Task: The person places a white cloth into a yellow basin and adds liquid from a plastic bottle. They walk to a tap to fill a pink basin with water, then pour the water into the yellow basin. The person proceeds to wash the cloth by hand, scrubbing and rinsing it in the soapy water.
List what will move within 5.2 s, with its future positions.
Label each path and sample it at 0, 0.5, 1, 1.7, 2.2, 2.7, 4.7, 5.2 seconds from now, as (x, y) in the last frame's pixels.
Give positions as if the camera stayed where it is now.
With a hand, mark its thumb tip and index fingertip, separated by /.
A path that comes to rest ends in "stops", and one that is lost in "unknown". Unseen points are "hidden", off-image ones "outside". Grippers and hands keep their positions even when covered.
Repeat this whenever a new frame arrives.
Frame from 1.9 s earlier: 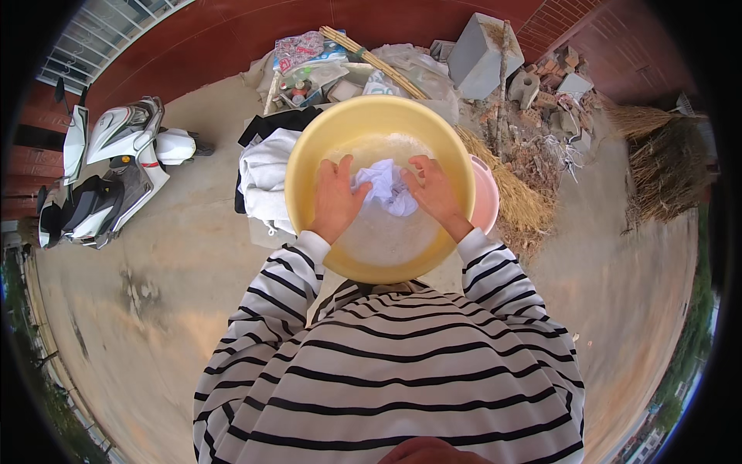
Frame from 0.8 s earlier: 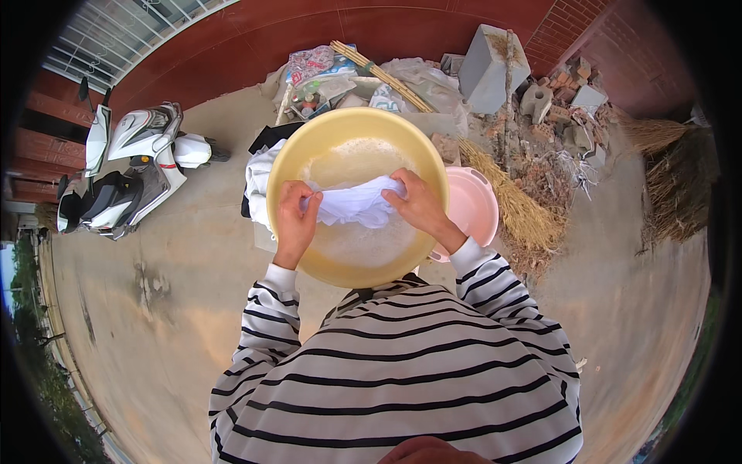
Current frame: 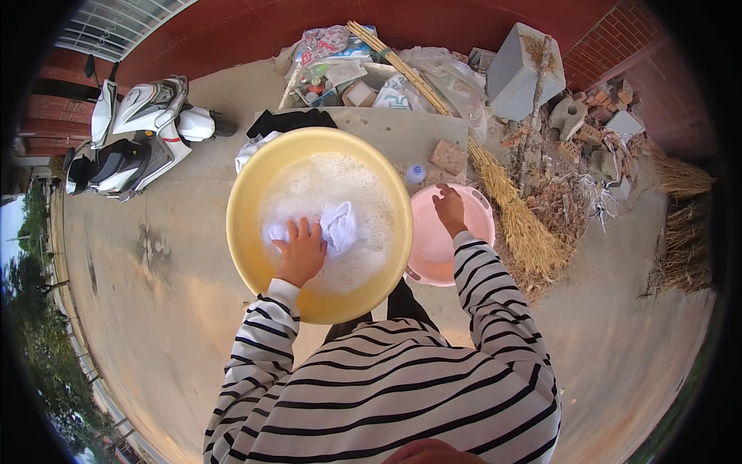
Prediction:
white cloth: (325, 230) (332, 231) (330, 223) (283, 260) stops
clear plastic bottle with blue label: (415, 174) (430, 169) (451, 162) (313, 275) (307, 270) (299, 258) (264, 201) (259, 198)
small blue bottle cap: (417, 171) (444, 165) (483, 159) (365, 275) hidden hidden (372, 256) (371, 256)
left hand: (321, 247)/(315, 222) (322, 248)/(320, 226) (330, 237)/(327, 211) (287, 261)/(298, 247) (274, 247)/(297, 249) (263, 233)/(289, 236) (217, 197)/(235, 198) (213, 198)/(232, 202)
right hand: (435, 199)/(438, 186) (420, 177)/(419, 168) (474, 160)/(481, 149) (362, 260)/(376, 251) (346, 246)/(353, 247) (332, 247)/(344, 240) (375, 265)/(377, 243) (374, 264)/(376, 243)

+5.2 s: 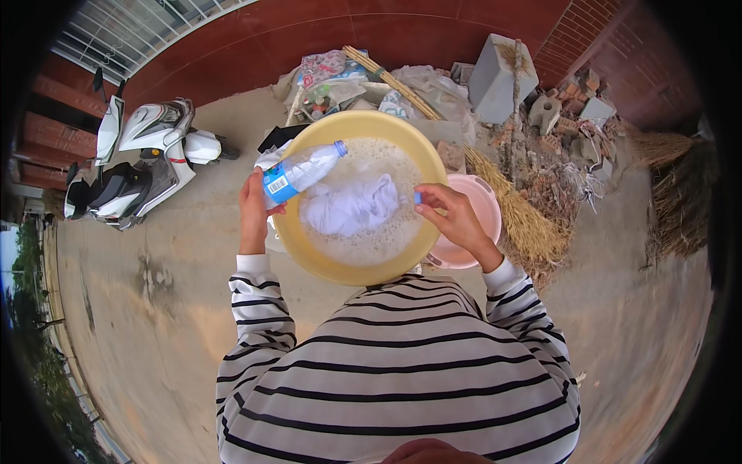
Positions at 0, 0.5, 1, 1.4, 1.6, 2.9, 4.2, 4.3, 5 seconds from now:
clear plastic bottle with blue label: (301, 171) (295, 177) (296, 179) (294, 175) (333, 180) (410, 167) (433, 167) hidden hidden
small blue bottle cap: (417, 198) (414, 196) (411, 196) (410, 180) (396, 149) (459, 150) hidden hidden hidden
left hand: (259, 168)/(273, 177) (252, 176)/(269, 182) (253, 177)/(268, 183) (260, 181)/(287, 180) (299, 181)/(326, 183) (364, 166)/(369, 163) (311, 245)/(300, 229) (325, 230)/(313, 212) (357, 201)/(348, 183)
right hand: (419, 209)/(418, 191) (416, 207)/(415, 189) (414, 207)/(412, 188) (413, 193)/(410, 174) (399, 165)/(393, 142) (461, 146)/(457, 152) (428, 170)/(435, 162) (432, 171)/(438, 161) (366, 196)/(363, 182)

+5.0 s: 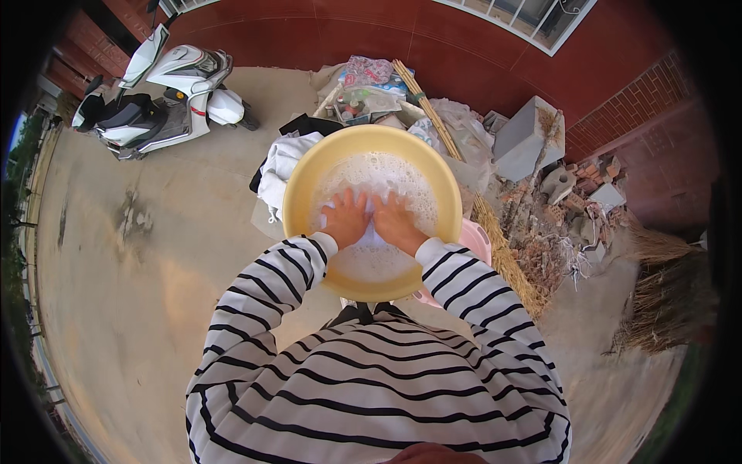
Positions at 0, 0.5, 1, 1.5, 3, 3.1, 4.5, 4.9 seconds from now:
white cloth: (369, 223) (366, 213) (369, 217) (370, 211) (364, 205) (369, 210) (355, 209) (367, 213)
left hand: (366, 217)/(363, 196) (363, 181)/(359, 181) (365, 221)/(362, 200) (363, 190)/(358, 178) (356, 184)/(347, 185) (359, 193)/(352, 186) (364, 213)/(353, 189) (359, 200)/(358, 193)
right hand: (377, 215)/(378, 200) (381, 188)/(382, 189) (376, 222)/(383, 202) (384, 192)/(387, 199) (381, 205)/(388, 208) (389, 207)/(395, 204) (377, 208)/(384, 186) (379, 192)/(387, 193)

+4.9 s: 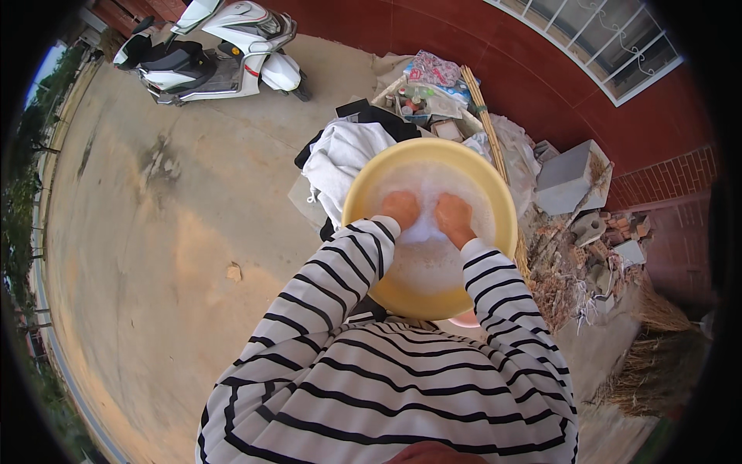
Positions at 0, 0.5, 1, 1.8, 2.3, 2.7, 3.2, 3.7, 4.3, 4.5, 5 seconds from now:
white cloth: (423, 225) (426, 228) (424, 225) (429, 227) (423, 228) (418, 214) (420, 227) (421, 223) (439, 222) (438, 226) (425, 229)
left hand: (414, 206)/(412, 198) (417, 207)/(406, 203) (413, 220)/(413, 206) (415, 219)/(408, 202) (419, 206)/(418, 195) (414, 183)/(409, 187) (413, 217)/(411, 198) (416, 199)/(408, 199) (394, 195)/(400, 191) (421, 192)/(429, 188) (385, 189)/(387, 179)
right hand: (435, 203)/(441, 205) (444, 229)/(448, 222) (431, 222)/(436, 213) (449, 224)/(457, 212) (429, 204)/(433, 204) (433, 198)/(433, 199) (431, 223)/(440, 205) (436, 201)/(437, 204) (508, 217)/(505, 219) (478, 235)/(484, 228) (489, 227)/(489, 230)

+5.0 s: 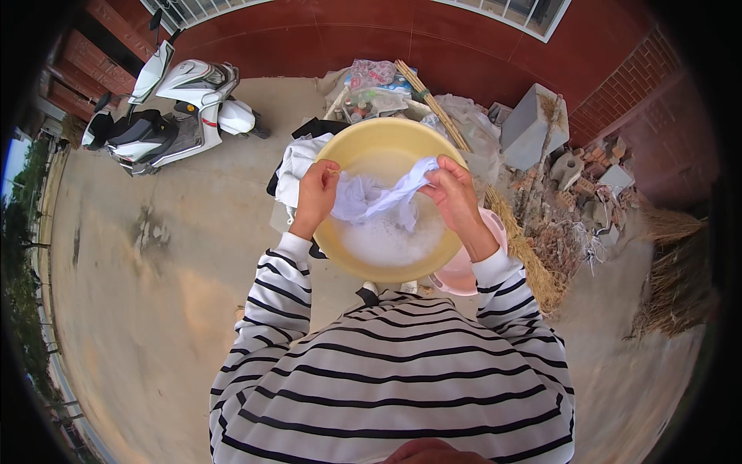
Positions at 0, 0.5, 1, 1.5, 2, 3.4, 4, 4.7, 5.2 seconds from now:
white cloth: (378, 197) (399, 201) (386, 196) (392, 202) (381, 206) (394, 198) (396, 192) (384, 186) (379, 203)
left hand: (336, 177)/(336, 169) (361, 215)/(363, 205) (371, 236)/(379, 215) (372, 194)/(373, 193) (348, 187)/(349, 182) (365, 214)/(364, 210) (372, 205)/(368, 199) (340, 153)/(337, 157) (379, 191)/(381, 179)
right hand: (430, 172)/(431, 175) (449, 194)/(456, 197) (397, 209)/(399, 198) (404, 182)/(402, 179) (409, 236)/(409, 230) (436, 156)/(433, 154) (439, 152)/(430, 147) (445, 165)/(442, 166) (359, 160)/(356, 159)

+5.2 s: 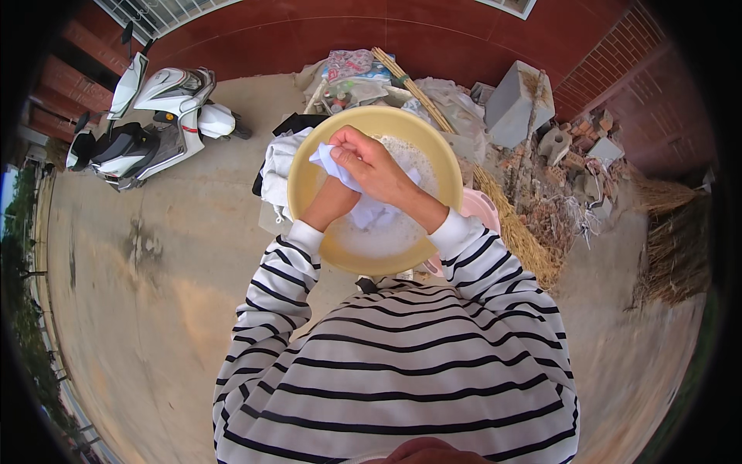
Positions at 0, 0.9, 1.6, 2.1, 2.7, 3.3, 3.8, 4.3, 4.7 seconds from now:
white cloth: (362, 195) (351, 183) (347, 181) (356, 188) (376, 176) (409, 163) (375, 187) (354, 180) (358, 184)
left hand: (362, 182)/(362, 170) (313, 167)/(328, 160) (311, 158)/(340, 145) (323, 162)/(352, 159) (324, 191)/(328, 173) (380, 176)/(368, 164) (321, 139)/(335, 131) (303, 139)/(305, 115) (299, 169)/(291, 158)
right hand: (336, 153)/(333, 152) (412, 137)/(408, 145) (372, 238)/(355, 226) (405, 146)/(397, 146) (467, 108)/(454, 106) (464, 108)/(447, 104) (418, 166)/(421, 159) (401, 182)/(399, 191) (420, 152)/(415, 160)

